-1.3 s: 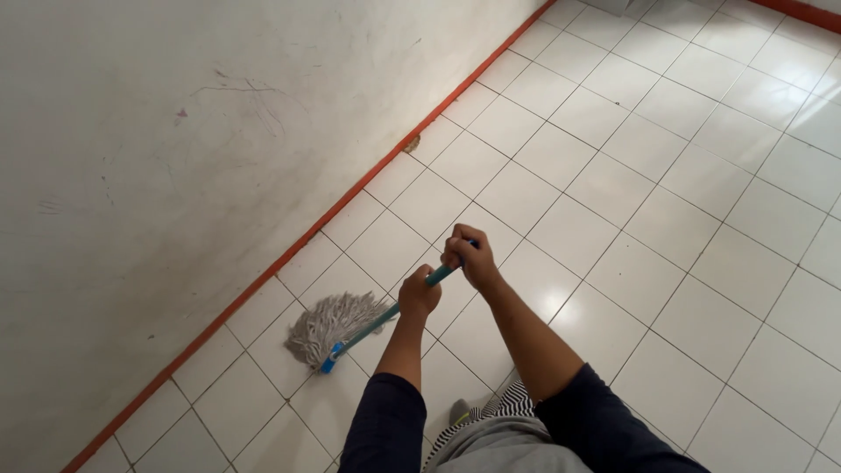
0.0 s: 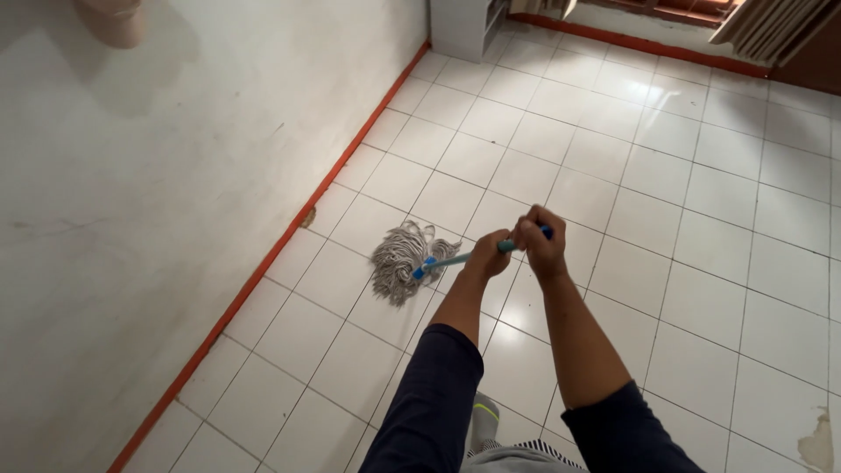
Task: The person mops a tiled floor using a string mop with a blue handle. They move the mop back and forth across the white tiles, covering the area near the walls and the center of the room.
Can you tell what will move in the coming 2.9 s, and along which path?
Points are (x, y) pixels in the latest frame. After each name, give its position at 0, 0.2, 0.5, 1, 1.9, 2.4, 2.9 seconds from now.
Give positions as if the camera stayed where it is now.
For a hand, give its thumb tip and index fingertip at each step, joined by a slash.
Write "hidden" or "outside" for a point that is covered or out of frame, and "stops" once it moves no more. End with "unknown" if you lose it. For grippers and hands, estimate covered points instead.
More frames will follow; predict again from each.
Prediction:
string mop with blue handle: (424, 267) (395, 311) (342, 390) (302, 461) (518, 210) (475, 281) (382, 445)
left hand: (508, 249)/(511, 245) (487, 259)/(491, 256) (437, 294)/(442, 292) (414, 345)/(418, 340) (600, 236)/(608, 229) (569, 245)/(573, 236) (466, 321)/(468, 322)
right hand: (520, 224)/(523, 239) (498, 224)/(504, 238) (444, 255)/(451, 268) (426, 307)/(435, 318) (648, 207)/(653, 224) (617, 192)/(626, 205) (489, 272)/(499, 281)

